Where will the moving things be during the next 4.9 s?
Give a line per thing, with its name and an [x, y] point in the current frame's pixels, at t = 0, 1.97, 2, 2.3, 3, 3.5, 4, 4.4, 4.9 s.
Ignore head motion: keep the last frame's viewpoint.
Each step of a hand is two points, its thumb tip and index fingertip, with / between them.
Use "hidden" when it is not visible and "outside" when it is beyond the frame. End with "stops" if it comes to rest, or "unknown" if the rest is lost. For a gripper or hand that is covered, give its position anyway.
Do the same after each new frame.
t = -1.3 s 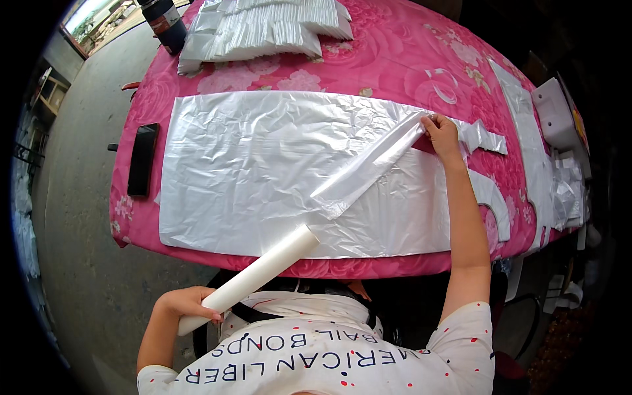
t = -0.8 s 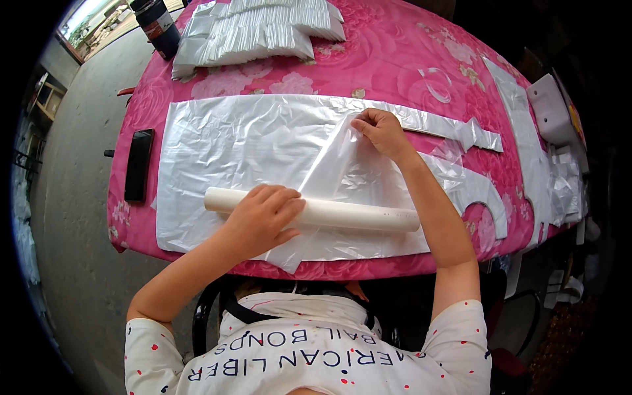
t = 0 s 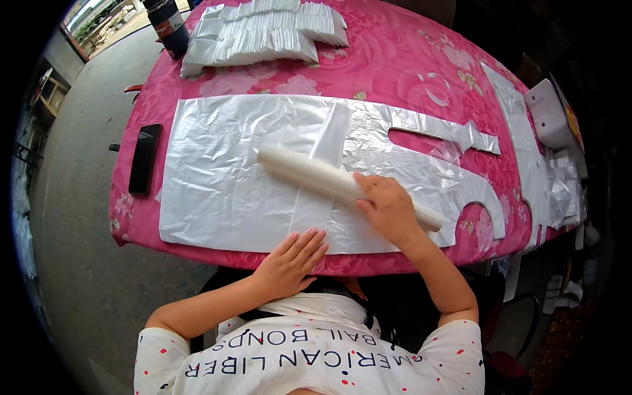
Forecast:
white plastic tube: [348, 188] [335, 127] stops
translucent white plastic bag: [320, 188] [319, 215] [318, 212] [322, 173] [320, 175] [324, 185] [315, 192] [314, 182] [313, 182]
left hand: [314, 280]/[323, 244] [304, 239]/[314, 210] [305, 237]/[314, 207] [306, 213]/[298, 174] [317, 221]/[318, 186] [308, 220]/[318, 203] [299, 219]/[301, 196] [297, 189]/[282, 157] [335, 208]/[316, 157]
right hand: [362, 202]/[360, 173] [336, 224]/[328, 211] [336, 221]/[330, 210] [334, 193]/[336, 201] [330, 204]/[329, 173] [341, 198]/[328, 188] [332, 201]/[330, 199] [326, 184]/[332, 194] [329, 186]/[333, 196]

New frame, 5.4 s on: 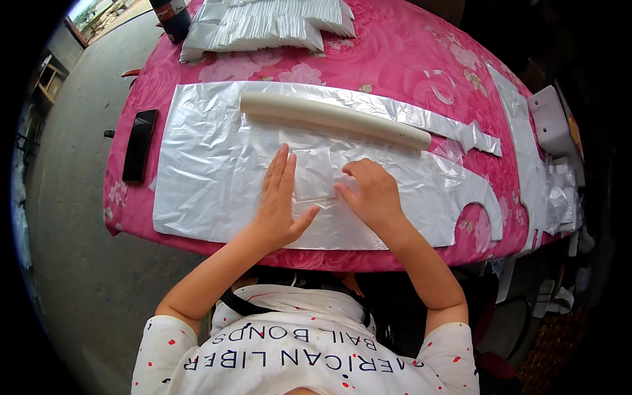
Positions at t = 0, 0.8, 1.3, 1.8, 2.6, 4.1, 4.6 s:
white plastic tube: [336, 117] [336, 117] [336, 117] [336, 117] [336, 117] [393, 190] [400, 186]
translucent white plastic bag: [314, 175] [250, 273] [375, 71] stops
translucent white plastic bag: [259, 163] [259, 163] [259, 163] [259, 163] [259, 163] [377, 169] [365, 169]
left hand: [312, 209]/[294, 158] [253, 280]/[249, 268] [256, 254]/[253, 230] [274, 254]/[277, 233] [297, 264]/[302, 244] [386, 239]/[396, 198] [373, 212]/[369, 202]
right hand: [335, 189]/[344, 173] [260, 267]/[257, 259] [385, 74]/[390, 74] [411, 168]/[423, 148] [444, 133]/[458, 115] [487, 211]/[491, 210] [365, 248]/[370, 236]

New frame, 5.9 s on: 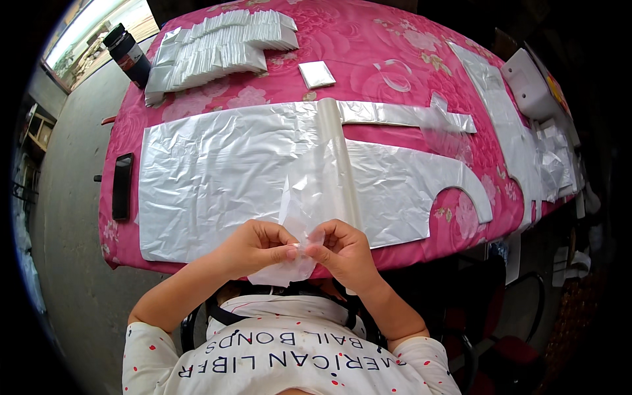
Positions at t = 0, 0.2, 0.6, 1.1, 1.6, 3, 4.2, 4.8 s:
white plastic tube: [341, 188] [341, 188] [341, 188] [341, 188] [334, 190] [328, 191] stops
translucent white plastic bag: [281, 183] [278, 183] [277, 184] [274, 187] [271, 186] [268, 183] [257, 179] [243, 173]
left hand: [298, 253]/[287, 256] [294, 252]/[285, 250] [272, 233]/[262, 230] [206, 204]/[204, 199] [180, 208]/[178, 201] [316, 212]/[316, 177] [319, 214]/[316, 179] [323, 210]/[326, 179]
right hand: [306, 252]/[308, 239] [298, 259]/[301, 237] [334, 237]/[337, 223] [510, 216]/[514, 210] [342, 287]/[352, 280] [340, 208]/[349, 203] [406, 22]/[383, 12] [150, 240]/[139, 210]

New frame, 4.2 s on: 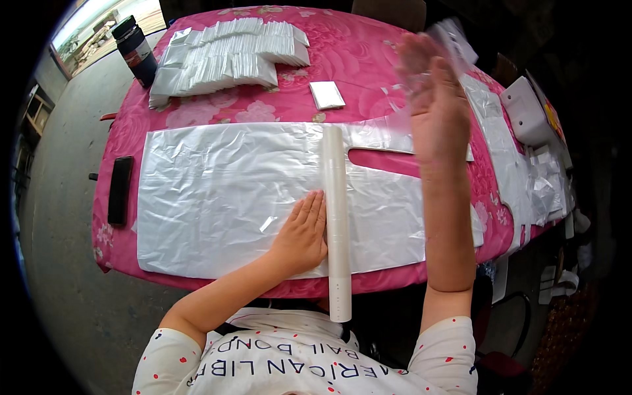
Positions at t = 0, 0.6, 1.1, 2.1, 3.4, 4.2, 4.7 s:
white plastic tube: [337, 217] [337, 217] [340, 216] [196, 217] [175, 217] [238, 263] [243, 268]
translucent white plastic bag: [272, 199] [252, 189] [256, 193] [203, 209] [191, 194] [242, 250] [248, 254]
left hand: [324, 234]/[324, 200] [329, 231]/[334, 200] [309, 131]/[326, 139] [155, 269]/[165, 259] [184, 309]/[222, 286] [211, 308]/[238, 315] [217, 314]/[231, 313]
right hand: [436, 62]/[415, 49] [151, 248]/[140, 215] [354, 238]/[354, 213] [228, 235]/[207, 207] [170, 178]/[185, 156] [284, 148]/[288, 149] [287, 176]/[290, 179]

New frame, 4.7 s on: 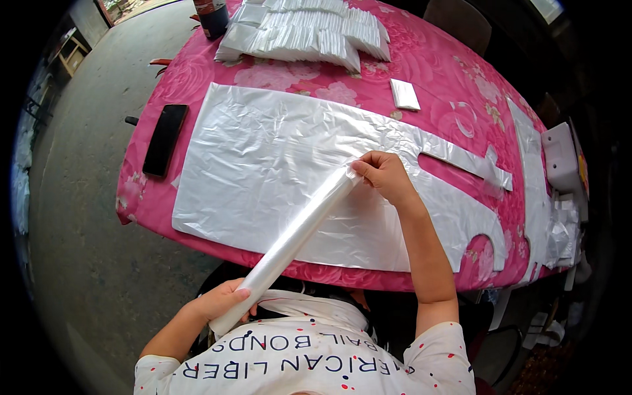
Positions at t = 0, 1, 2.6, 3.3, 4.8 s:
white plastic tube: [288, 247] [340, 221] [361, 238] [377, 143] [377, 143]
translucent white plastic bag: [299, 234] [352, 184] [353, 200] [346, 224] [361, 194]
left hand: [251, 291]/[262, 291] [309, 234]/[319, 209] [331, 282]/[354, 264] [320, 284]/[341, 272] [350, 240]/[352, 202]
right hand: [354, 163]/[355, 167] [400, 134]/[399, 138] [374, 252]/[372, 227] [377, 210]/[364, 188] [362, 224]/[378, 194]

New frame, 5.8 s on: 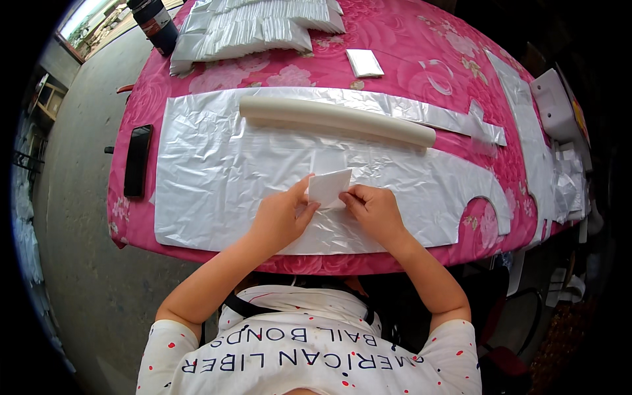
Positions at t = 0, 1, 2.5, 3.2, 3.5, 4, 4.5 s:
white plastic tube: [338, 118] [338, 118] [338, 118] [325, 122] [340, 179] [379, 195] [384, 197]
translucent white plastic bag: [330, 185] [329, 182] [321, 125] [376, 65] stops
translucent white plastic bag: [279, 168] [279, 168] [279, 168] [279, 168] [279, 168] [279, 168] [355, 173]
left hand: [315, 211]/[310, 177] [347, 217]/[329, 157] [267, 275]/[269, 258] [292, 258]/[296, 238] [353, 234]/[353, 188] [390, 251]/[396, 213] [397, 246]/[403, 206]
right hand: [344, 198]/[344, 199] [339, 185]/[346, 197] [338, 124]/[339, 122] [385, 141]/[386, 118] [378, 237]/[372, 211] [483, 194]/[487, 180] [462, 200]/[469, 203]

